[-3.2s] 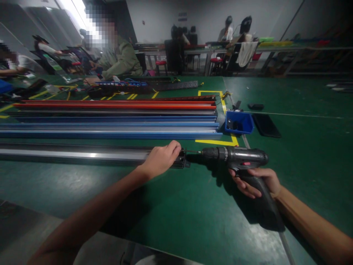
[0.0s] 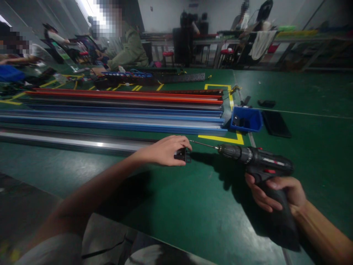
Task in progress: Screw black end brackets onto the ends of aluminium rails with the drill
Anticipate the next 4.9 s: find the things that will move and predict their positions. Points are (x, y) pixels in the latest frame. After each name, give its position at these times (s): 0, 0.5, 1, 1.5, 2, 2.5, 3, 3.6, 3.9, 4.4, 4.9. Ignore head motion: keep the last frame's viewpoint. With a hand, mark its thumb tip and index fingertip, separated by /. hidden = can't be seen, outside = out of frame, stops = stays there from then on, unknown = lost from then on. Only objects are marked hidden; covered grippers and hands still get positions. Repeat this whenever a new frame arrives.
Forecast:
left hand: (186, 164)/(191, 153) (185, 162)/(188, 152) (184, 161)/(187, 152) (181, 162)/(187, 152) (180, 161)/(187, 152) (180, 161)/(187, 152) (179, 161)/(187, 152) (180, 161)/(187, 152) (179, 161)/(187, 152) (180, 160)/(187, 153) (184, 163)/(189, 153)
right hand: (268, 185)/(251, 180) (270, 183)/(252, 177) (271, 182)/(253, 176) (272, 186)/(254, 180) (266, 188)/(250, 183) (265, 188)/(248, 184) (263, 189)/(246, 184) stops

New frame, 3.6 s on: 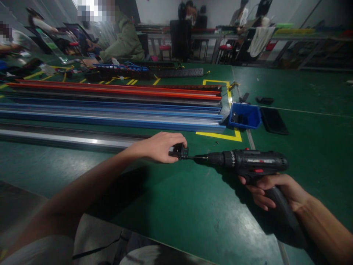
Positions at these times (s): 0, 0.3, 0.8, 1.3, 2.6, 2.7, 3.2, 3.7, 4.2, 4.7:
black cordless drill: (261, 172) (262, 172) (261, 172) (261, 173) (260, 173) (259, 172) (260, 172) (257, 164) (255, 167) (258, 171)
left hand: (177, 158)/(185, 149) (176, 158)/(185, 149) (177, 158)/(185, 150) (181, 160)/(186, 150) (183, 159)/(183, 158) (184, 159)/(183, 158) (184, 158)/(183, 158) (184, 152)/(183, 152) stops
right hand: (259, 186)/(243, 182) (260, 186)/(244, 182) (259, 186)/(243, 182) (259, 187)/(243, 182) (260, 179)/(238, 179) (255, 173)/(237, 178) (253, 180)/(243, 182) (252, 173)/(239, 173) (251, 176)/(237, 175) (252, 181)/(239, 179)

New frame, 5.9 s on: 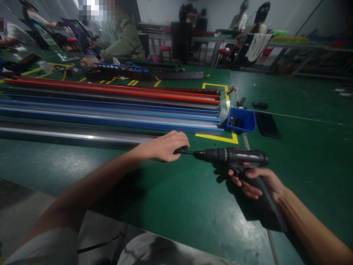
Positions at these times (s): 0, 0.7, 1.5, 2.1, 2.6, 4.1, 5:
black cordless drill: (248, 167) (246, 167) (248, 170) (248, 169) (248, 169) (238, 162) (238, 161)
left hand: (180, 154)/(188, 151) (178, 156)/(183, 146) (178, 157)/(182, 148) (178, 156)/(182, 148) (178, 157)/(181, 148) (172, 153)/(175, 144) (172, 153)/(175, 145)
right hand: (245, 175)/(231, 173) (247, 174)/(232, 175) (245, 178)/(232, 178) (245, 178)/(233, 179) (244, 177)/(236, 180) (234, 168)/(225, 171) (234, 168)/(227, 173)

